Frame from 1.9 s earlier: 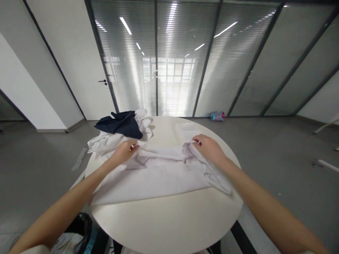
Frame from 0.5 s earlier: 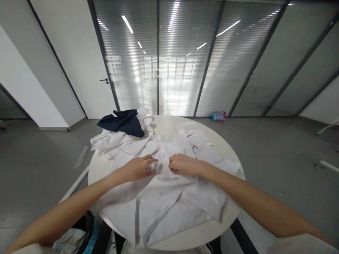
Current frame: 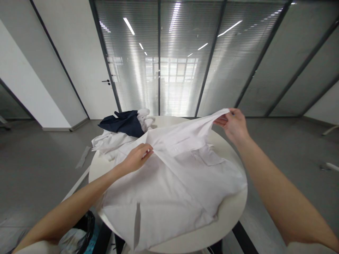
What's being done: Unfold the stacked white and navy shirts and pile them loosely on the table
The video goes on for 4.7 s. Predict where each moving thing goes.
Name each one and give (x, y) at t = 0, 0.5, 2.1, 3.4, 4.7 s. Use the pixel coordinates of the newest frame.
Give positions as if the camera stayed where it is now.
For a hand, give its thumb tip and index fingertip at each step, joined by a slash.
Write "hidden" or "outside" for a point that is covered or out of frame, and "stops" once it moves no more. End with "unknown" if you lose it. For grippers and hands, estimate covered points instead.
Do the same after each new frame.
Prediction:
white shirt: (172, 180) (178, 188) (133, 133) hidden (123, 122)
white shirt: (192, 130) (192, 130) (192, 130) (192, 130) (190, 140)
left hand: (152, 151)/(152, 153) (157, 243)/(177, 251) (104, 56)/(103, 60) unknown
right hand: (221, 113)/(225, 111) (198, 142)/(193, 140) (149, 134)/(145, 130) (193, 132)/(192, 133) (201, 143)/(204, 143)

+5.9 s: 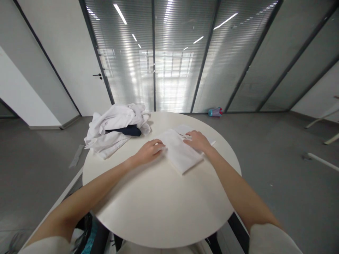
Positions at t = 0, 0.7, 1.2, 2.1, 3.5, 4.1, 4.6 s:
white shirt: (179, 150) (179, 152) (161, 167) (179, 175) (177, 163) (175, 163) (179, 166)
left hand: (161, 150)/(166, 147) (160, 149)/(162, 152) (96, 170)/(103, 168) (157, 158)/(161, 153) (165, 161)/(164, 161) (187, 179)/(195, 181) (169, 156)/(169, 154)
right hand: (183, 141)/(185, 138) (194, 133)/(193, 134) unknown

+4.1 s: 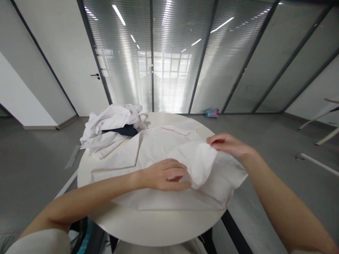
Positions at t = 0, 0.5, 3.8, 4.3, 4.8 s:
white shirt: (169, 162) (175, 166) (149, 117) hidden hidden
left hand: (181, 178)/(188, 180) (165, 156)/(165, 155) (155, 123)/(149, 83) unknown
right hand: (211, 149)/(209, 148) (248, 147)/(237, 139) unknown

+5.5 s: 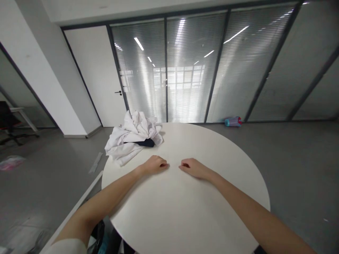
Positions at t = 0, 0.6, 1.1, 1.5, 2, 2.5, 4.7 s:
white shirt: (139, 127) (139, 127) (139, 127) (139, 127) (139, 127) (139, 127) (166, 156)
left hand: (167, 166)/(162, 170) (169, 179)/(172, 170) (170, 201)/(180, 176) (170, 200)/(179, 176) (170, 200)/(179, 176) (169, 200)/(179, 177) (153, 134)/(154, 134)
right hand: (180, 167)/(185, 171) (187, 174)/(182, 169) (196, 201)/(182, 175) unknown

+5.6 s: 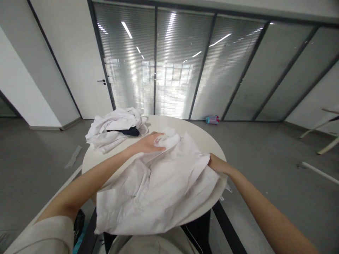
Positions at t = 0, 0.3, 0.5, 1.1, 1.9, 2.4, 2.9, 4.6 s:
white shirt: (162, 183) (162, 180) (167, 151) (161, 161) (172, 122) (167, 156) (169, 151) hidden
left hand: (164, 150)/(164, 136) (151, 128)/(154, 128) (110, 115)/(106, 112) (104, 151)/(104, 147) (125, 109)/(121, 110) (135, 168)/(139, 158) (146, 177)/(150, 157) unknown
right hand: (199, 162)/(197, 163) (205, 152)/(199, 151) (224, 132)/(220, 129) (206, 129)/(205, 136) (250, 112)/(251, 110) (214, 156)/(208, 151) (198, 147)/(194, 149) unknown

